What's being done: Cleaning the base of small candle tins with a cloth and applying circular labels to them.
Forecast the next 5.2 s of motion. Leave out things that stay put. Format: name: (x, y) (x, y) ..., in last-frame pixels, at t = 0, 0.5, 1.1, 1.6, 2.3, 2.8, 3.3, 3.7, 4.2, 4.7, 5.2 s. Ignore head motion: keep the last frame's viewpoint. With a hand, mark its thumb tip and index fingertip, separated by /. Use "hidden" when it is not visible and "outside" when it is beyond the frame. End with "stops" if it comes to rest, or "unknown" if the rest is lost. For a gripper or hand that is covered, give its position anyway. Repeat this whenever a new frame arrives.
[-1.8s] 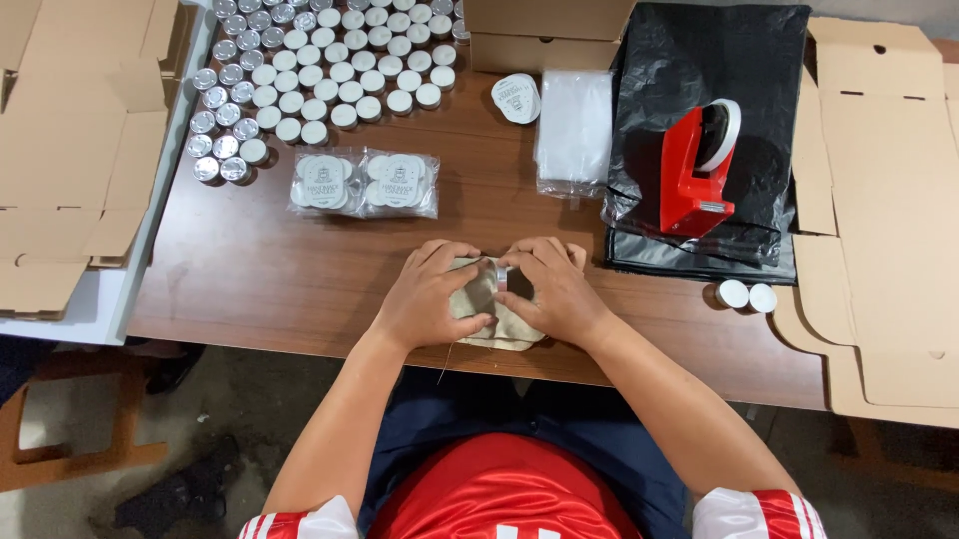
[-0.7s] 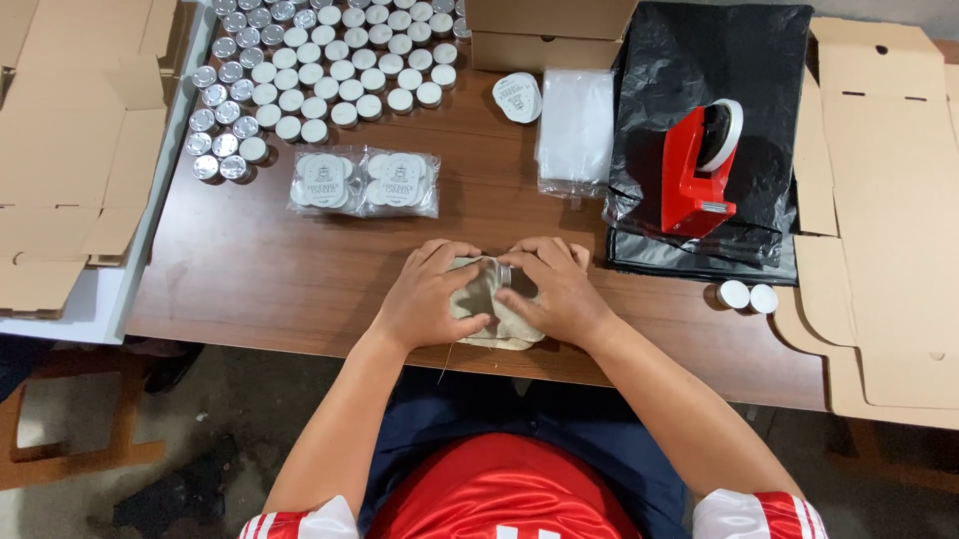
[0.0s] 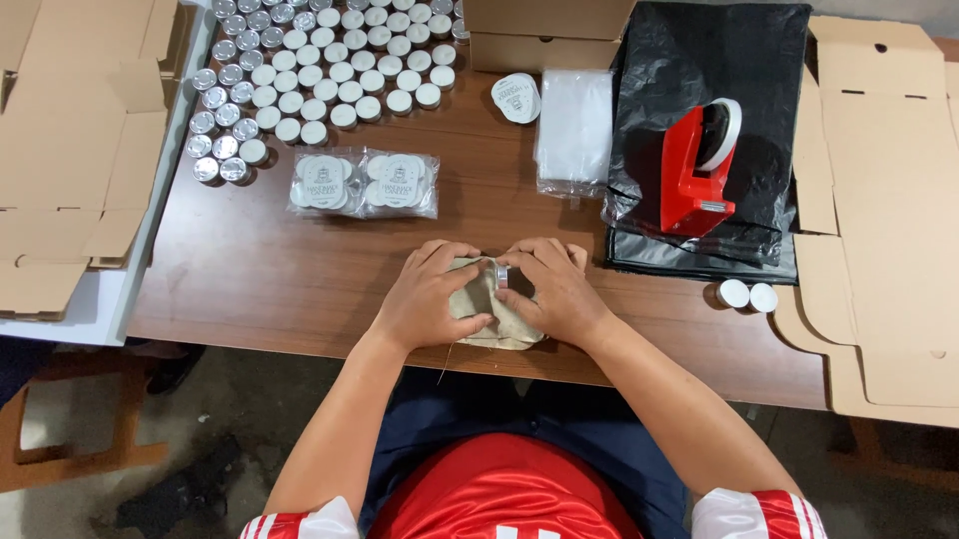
white tealight candle in metal tin: (502, 275) (502, 275) (504, 280) (501, 278) (512, 275) (502, 288) (504, 291) (508, 290) (545, 283) (508, 278) (505, 280)
right hand: (494, 298)/(501, 266) (496, 293)/(500, 267) (498, 293)/(496, 272) (497, 294)/(502, 273) (503, 298)/(505, 266) (500, 303)/(492, 283) (505, 304)/(504, 283) (496, 308)/(511, 284) (552, 298)/(533, 266) (503, 297)/(503, 266) (501, 293)/(503, 266)

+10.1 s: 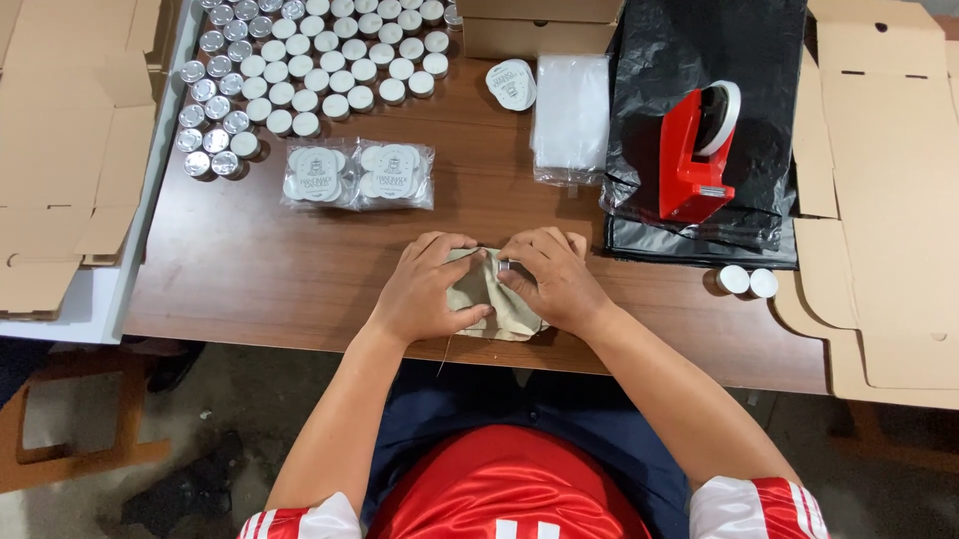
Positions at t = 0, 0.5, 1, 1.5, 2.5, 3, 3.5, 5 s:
white tealight candle in metal tin: (503, 266) (500, 277) (501, 270) (499, 263) (500, 272) (502, 274) (504, 276) (573, 238)
right hand: (499, 277)/(499, 253) (495, 292)/(502, 268) (498, 289)/(502, 258) (494, 279)/(500, 250) (493, 289)/(500, 250) (493, 290)/(495, 259) (499, 288)/(495, 265) (594, 251)/(566, 213)

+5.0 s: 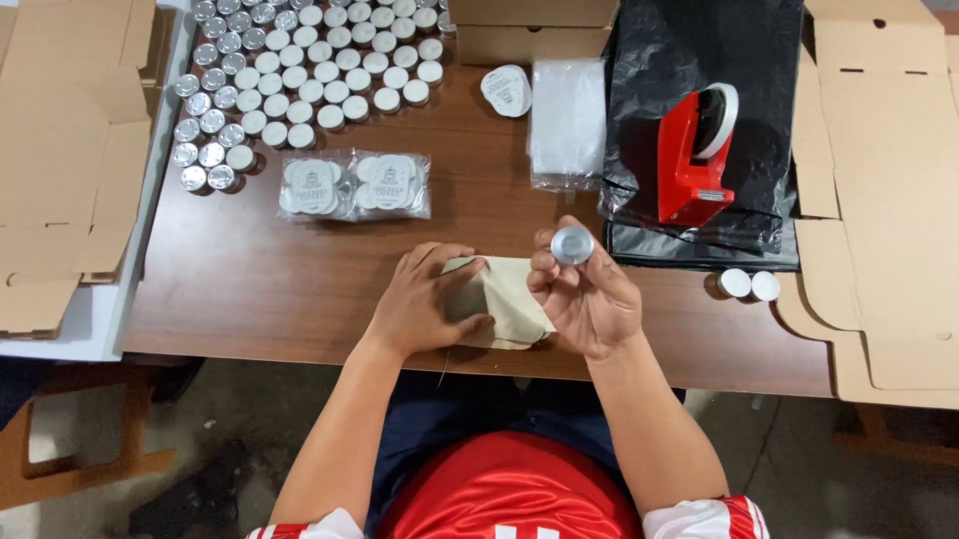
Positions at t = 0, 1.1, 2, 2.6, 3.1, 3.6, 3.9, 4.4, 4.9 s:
white tealight candle in metal tin: (571, 246) (702, 286) (693, 280) stops
white tealight candle in metal tin: (301, 136) (301, 136) (301, 136) (301, 112) (294, 114) (494, 290) (496, 289) (502, 293) (509, 284)
left hand: (484, 321)/(483, 267) (486, 320)/(485, 269) (384, 186)/(373, 170) (315, 143)/(306, 130) (306, 129)/(302, 114) (508, 310)/(511, 272) (497, 319)/(483, 270) (501, 323)/(486, 263) (504, 327)/(485, 263)
right hand: (592, 258)/(563, 220) (690, 296)/(700, 288) (505, 300)/(507, 275) (499, 297)/(506, 277) (498, 298)/(504, 279) (526, 276)/(514, 265) (496, 302)/(495, 264) (501, 310)/(495, 279) (505, 302)/(504, 271)

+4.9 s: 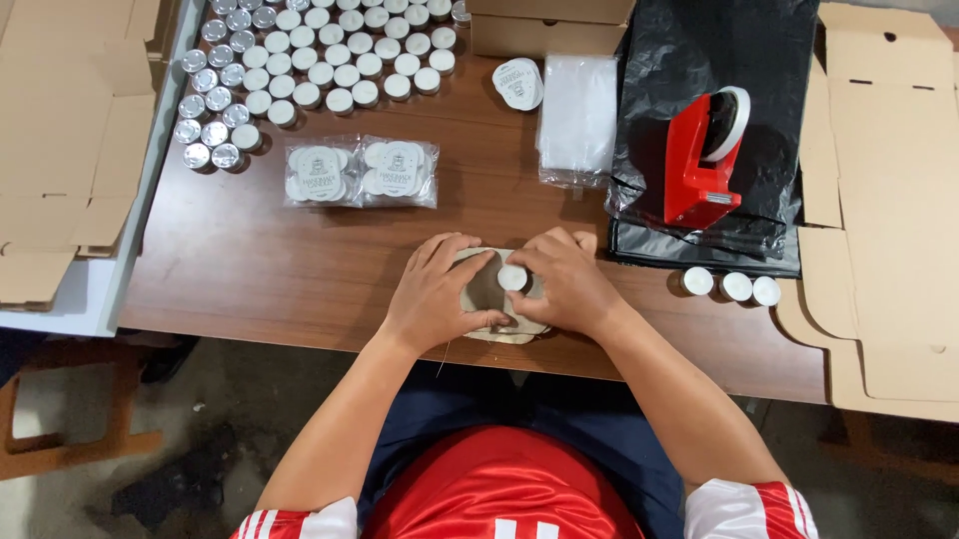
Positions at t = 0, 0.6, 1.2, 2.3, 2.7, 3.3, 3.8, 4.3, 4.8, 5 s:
right hand: (507, 295)/(509, 263) (502, 305)/(502, 274) (515, 292)/(515, 259) (500, 290)/(507, 259) (499, 282)/(504, 253) (499, 281)/(504, 251) (505, 274)/(506, 253) (502, 284)/(505, 256) (498, 295)/(507, 273) (504, 278)/(504, 258)

